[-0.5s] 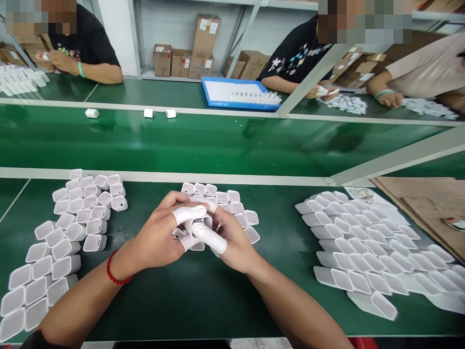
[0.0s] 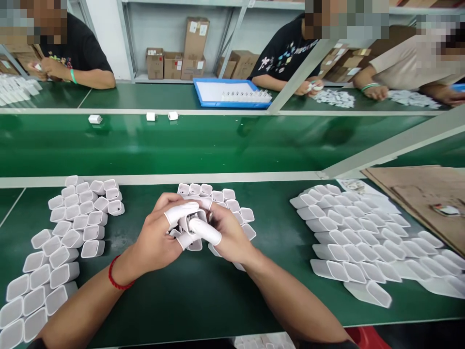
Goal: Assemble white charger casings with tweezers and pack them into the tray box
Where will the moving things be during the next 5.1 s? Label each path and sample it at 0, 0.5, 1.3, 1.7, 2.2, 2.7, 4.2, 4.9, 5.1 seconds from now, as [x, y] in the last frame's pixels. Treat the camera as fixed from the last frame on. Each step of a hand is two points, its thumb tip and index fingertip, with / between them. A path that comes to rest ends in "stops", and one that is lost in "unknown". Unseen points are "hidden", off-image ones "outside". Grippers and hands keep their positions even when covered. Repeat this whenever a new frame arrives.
black tweezers: [245, 222] [256, 210] [254, 263] [249, 219] [249, 192] [264, 199] [222, 250] [223, 247] [217, 250]
white charger casing: [190, 222] [182, 203] [183, 204] [182, 207] [175, 197] [178, 202] [186, 206] stops
charger circuit board with white pad: [192, 222] [183, 204] [184, 205] [183, 208] [176, 198] [179, 203] hidden hidden hidden
left hand: [198, 230]/[202, 206] [178, 198]/[187, 184] [183, 206]/[185, 186] [178, 209]/[185, 189] [177, 197]/[175, 181] [179, 202]/[179, 184] [185, 213]/[190, 193] stops
right hand: [187, 226]/[182, 206] [228, 197]/[213, 190] [219, 253]/[219, 228] [247, 229]/[241, 193] [255, 188]/[240, 162] [237, 199]/[232, 211] [212, 241]/[201, 230] [210, 235]/[203, 223] [206, 236]/[197, 228]

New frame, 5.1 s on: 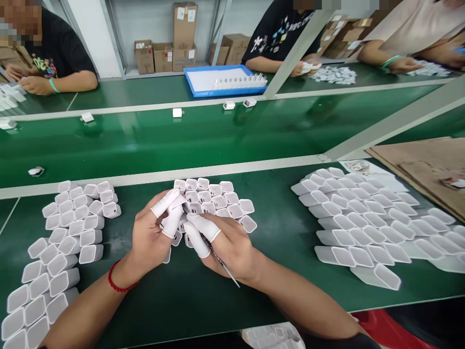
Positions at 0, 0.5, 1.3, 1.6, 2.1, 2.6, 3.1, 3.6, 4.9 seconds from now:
black tweezers: [211, 248] [231, 250] [209, 246] [227, 242] [234, 236] [216, 241] [267, 241] hidden [221, 179]
white charger casing: [177, 206] [178, 204] [173, 207] [174, 208] [177, 204] [177, 204] [174, 199] [176, 204] [125, 194]
left hand: [178, 213]/[181, 194] [176, 206]/[177, 190] [177, 212]/[179, 194] [179, 212]/[181, 193] [178, 206]/[176, 190] [173, 209]/[170, 190] [168, 197]/[167, 183] [179, 204]/[183, 190] [198, 235]/[199, 231]
right hand: [199, 234]/[189, 227] [211, 230]/[202, 225] [192, 227]/[189, 234] [203, 223]/[201, 225] [211, 220]/[209, 225] [194, 225]/[194, 231] [230, 214]/[225, 212] [189, 221]/[175, 204] [198, 186]/[206, 171]

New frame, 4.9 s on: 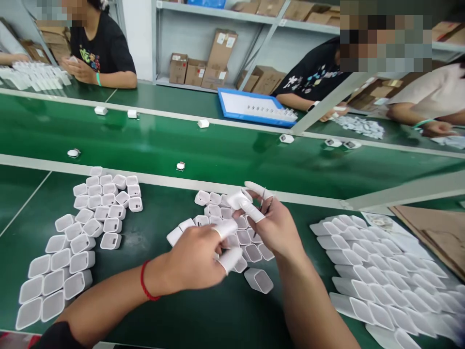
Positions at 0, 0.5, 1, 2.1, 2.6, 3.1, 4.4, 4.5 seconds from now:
black tweezers: [260, 201] hidden hidden [139, 167] [143, 161] [219, 183] [284, 230] [283, 231]
white charger casing: [238, 200] [224, 168] [230, 166] stops
charger circuit board with white pad: [73, 153] [73, 153] [73, 153] [73, 153] [99, 151] hidden [255, 216] [253, 217]
left hand: [233, 250]/[232, 246] [224, 317]/[221, 308] [185, 242]/[190, 236] [178, 245]/[169, 239] [4, 184]/[8, 196] [168, 245]/[171, 257] [217, 229]/[226, 198] [219, 234]/[228, 199]
right hand: [236, 202]/[243, 189] [229, 171]/[232, 169] [222, 176]/[217, 172] [149, 166]/[141, 169] [139, 167]/[141, 164] [206, 191]/[200, 174] [248, 230]/[252, 200] [247, 231]/[252, 200]

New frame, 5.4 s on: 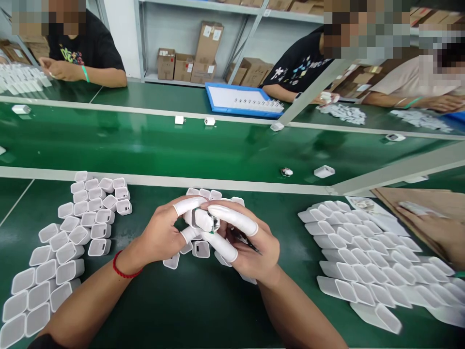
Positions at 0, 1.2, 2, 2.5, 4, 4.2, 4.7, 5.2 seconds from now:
black tweezers: [241, 237] hidden hidden [272, 215] [264, 232] [275, 230] [269, 238] [268, 240]
white charger casing: [195, 217] [203, 219] [207, 224] [197, 211] [198, 214] [199, 214] [198, 218] [198, 219]
charger circuit board with white pad: [206, 221] [205, 220] [211, 224] [199, 211] [201, 214] [201, 214] [199, 220] [200, 221]
left hand: [203, 226]/[210, 202] [203, 224]/[215, 206] [214, 234]/[224, 210] [201, 223]/[206, 197] [201, 229]/[209, 199] [202, 229]/[210, 199] [200, 230]/[212, 201] [198, 230]/[212, 203]
right hand: [209, 231]/[212, 209] [195, 233]/[196, 190] [200, 232]/[196, 201] [272, 196]/[241, 196] [238, 221]/[238, 226] [259, 218]/[256, 223] [242, 231]/[244, 229] [240, 233]/[242, 233]

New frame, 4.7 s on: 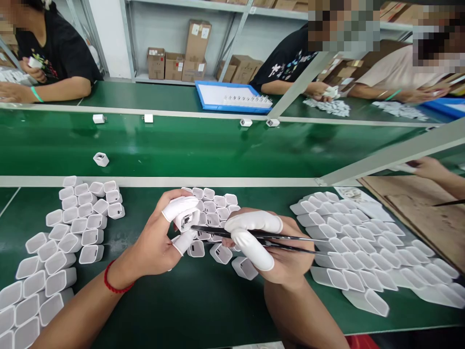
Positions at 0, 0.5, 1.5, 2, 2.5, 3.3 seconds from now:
black tweezers: [254, 236] [254, 237] [225, 275] [228, 271] [254, 242] [229, 180]
white charger casing: [187, 219] [187, 220] [185, 221] [182, 218] [174, 212] [210, 177]
charger circuit board with white pad: [186, 221] [187, 222] [185, 223] [181, 219] [173, 213] hidden
left hand: [190, 230]/[199, 201] [189, 231]/[199, 203] [181, 226]/[197, 202] [172, 223]/[184, 198] [177, 218]/[179, 196] [190, 230]/[197, 213]
right hand: [230, 230]/[229, 228] [227, 231]/[227, 232] [223, 259]/[198, 237] [215, 262]/[198, 244] [235, 231]/[219, 226] [211, 178]/[210, 171]

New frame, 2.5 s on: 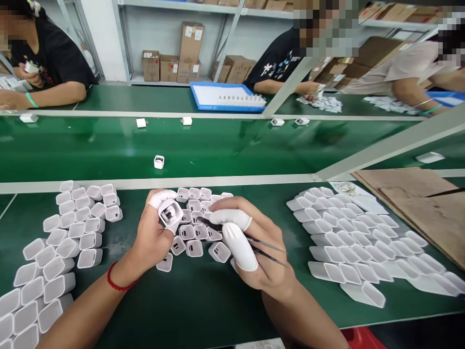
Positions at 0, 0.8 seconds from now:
black tweezers: [246, 238] [224, 180]
white charger casing: [170, 213] [205, 177]
left hand: [173, 218]/[174, 196] [187, 230]/[194, 213]
right hand: [228, 229]/[211, 225] [206, 178]/[205, 171]

